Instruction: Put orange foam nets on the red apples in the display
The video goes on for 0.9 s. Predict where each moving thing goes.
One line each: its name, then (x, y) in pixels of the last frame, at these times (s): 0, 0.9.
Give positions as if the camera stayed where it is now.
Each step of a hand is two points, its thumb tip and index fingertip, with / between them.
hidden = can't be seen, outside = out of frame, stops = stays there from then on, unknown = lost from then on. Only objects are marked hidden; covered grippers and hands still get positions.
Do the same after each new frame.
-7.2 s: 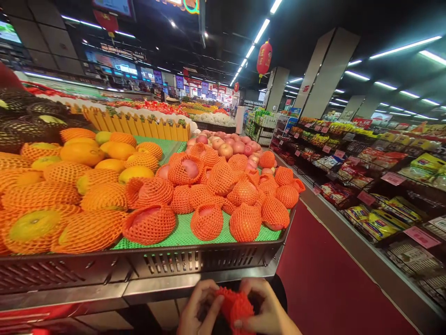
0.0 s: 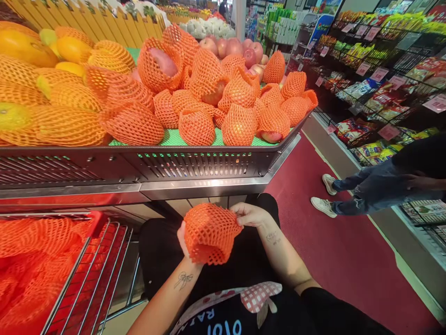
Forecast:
red apple: (206, 230) (219, 219)
orange foam net: (211, 234) (222, 219)
right hand: (238, 224)/(230, 222) (234, 223)/(223, 216)

